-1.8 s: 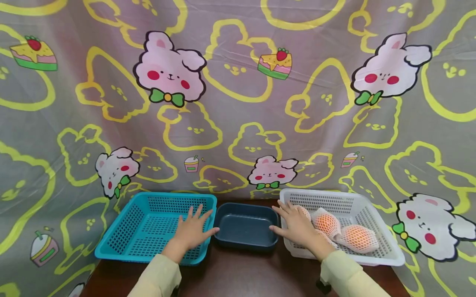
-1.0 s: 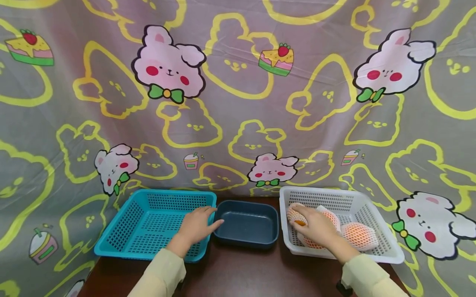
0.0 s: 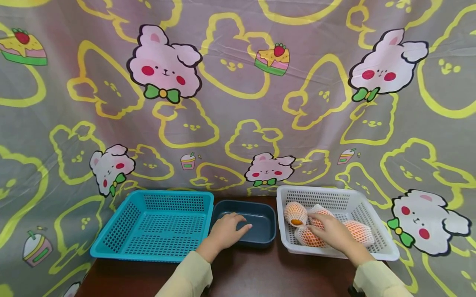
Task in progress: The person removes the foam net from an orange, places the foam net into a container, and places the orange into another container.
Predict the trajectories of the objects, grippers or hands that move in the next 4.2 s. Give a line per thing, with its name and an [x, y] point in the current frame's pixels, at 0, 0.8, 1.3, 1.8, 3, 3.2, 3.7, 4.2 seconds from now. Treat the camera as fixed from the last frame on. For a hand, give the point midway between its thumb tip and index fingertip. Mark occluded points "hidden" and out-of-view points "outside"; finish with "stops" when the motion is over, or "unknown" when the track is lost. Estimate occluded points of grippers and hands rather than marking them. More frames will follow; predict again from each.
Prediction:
left hand: [248, 225] [277, 231] [282, 231] stops
right hand: [308, 220] [310, 226] [308, 230] [307, 234] stops

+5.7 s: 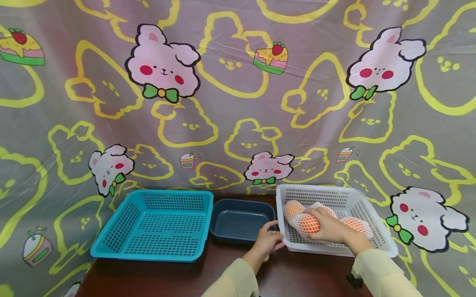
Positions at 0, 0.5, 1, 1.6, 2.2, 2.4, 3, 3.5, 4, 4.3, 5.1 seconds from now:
orange: [309, 224] [299, 226] [292, 227] [278, 234] [268, 247] [266, 252] [258, 262] [255, 269] [254, 272] [254, 271] [250, 268]
white foam net: [306, 224] [297, 226] [289, 227] [275, 234] [266, 247] [264, 252] [256, 262] [253, 269] [254, 272] [254, 271] [250, 268]
left hand: [282, 229] [280, 232] [271, 231] [260, 238] [251, 249] [250, 251] [245, 254] [245, 261] [246, 266] [245, 266] [241, 266]
right hand: [304, 225] [294, 227] [285, 227] [271, 235] [262, 249] [260, 254] [252, 265] [248, 272] [251, 272] [256, 271] [258, 266]

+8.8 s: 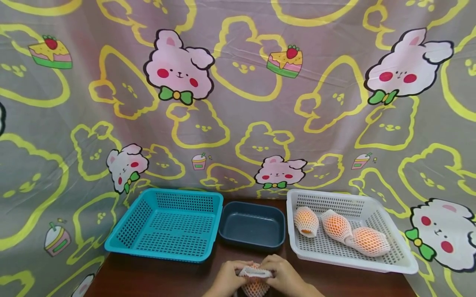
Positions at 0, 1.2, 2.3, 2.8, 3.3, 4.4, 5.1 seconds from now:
white foam net: [255, 280] [256, 281] [257, 279] [257, 279] [257, 276] [259, 268] [261, 242]
left hand: [254, 277] [254, 279] [258, 283] [260, 283] [261, 284] [263, 285] [259, 287]
right hand: [257, 277] [255, 280] [259, 276] [259, 274] [257, 273] [258, 262] [262, 240]

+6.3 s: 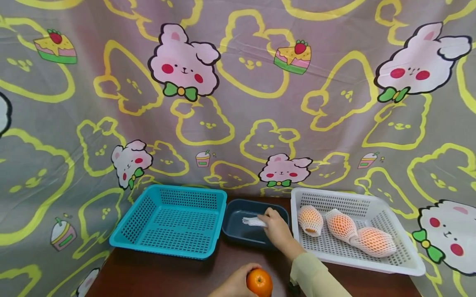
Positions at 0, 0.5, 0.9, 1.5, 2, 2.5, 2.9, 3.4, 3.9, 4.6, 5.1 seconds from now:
orange: [259, 282] [259, 281] [259, 282] [259, 282] [259, 282] [259, 282] [258, 282] [252, 270] [240, 260] [213, 240] [190, 226]
white foam net: [255, 222] [253, 228] [254, 232] [255, 233] [255, 232] [257, 233] [260, 234] [265, 235] stops
left hand: [262, 284] [262, 283] [262, 283] [262, 284] [262, 284] [262, 284] [262, 284] [255, 272] [243, 260] [215, 239] [189, 225]
right hand: [261, 221] [258, 225] [256, 234] [260, 241] [260, 240] [265, 235] [265, 232] [264, 226] [257, 221] [239, 231] [226, 231]

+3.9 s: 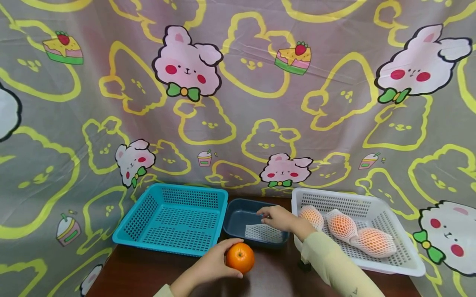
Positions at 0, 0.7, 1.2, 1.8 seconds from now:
orange: [240, 258] [214, 238] [191, 224] [176, 221]
left hand: [244, 258] [216, 237] [191, 223] [176, 220]
right hand: [258, 220] [240, 229] [227, 230] [219, 232]

